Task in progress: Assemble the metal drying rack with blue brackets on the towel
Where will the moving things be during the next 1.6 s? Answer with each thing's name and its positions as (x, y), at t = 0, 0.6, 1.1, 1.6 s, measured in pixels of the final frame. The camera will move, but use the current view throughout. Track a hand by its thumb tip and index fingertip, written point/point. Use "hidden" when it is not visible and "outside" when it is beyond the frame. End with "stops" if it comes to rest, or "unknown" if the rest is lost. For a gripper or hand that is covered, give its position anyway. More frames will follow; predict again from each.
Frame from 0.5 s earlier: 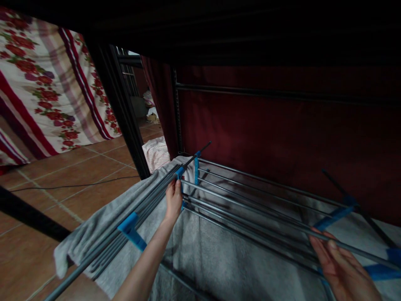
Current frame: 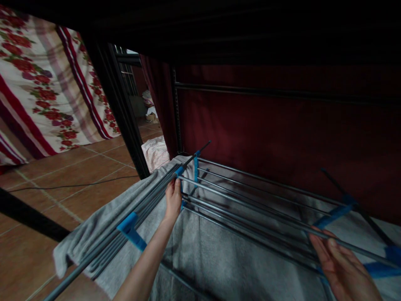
metal drying rack with blue brackets: (243, 215) (243, 216) (246, 205) (248, 207)
silver metal rod: (253, 208) (252, 209) (247, 203) (241, 200)
left hand: (179, 180)/(181, 176) (179, 179)/(180, 175) (183, 179)/(180, 171) (212, 210)/(215, 197)
right hand: (328, 241)/(326, 236) (324, 241)/(326, 241) (348, 245)/(343, 244) (351, 242)/(345, 239)

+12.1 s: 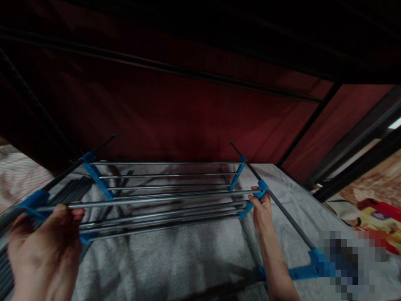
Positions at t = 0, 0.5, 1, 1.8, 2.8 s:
right hand: (252, 196)/(256, 187) (251, 191)/(266, 184) (252, 193)/(265, 184) (252, 194)/(264, 181) (260, 171)/(256, 176)

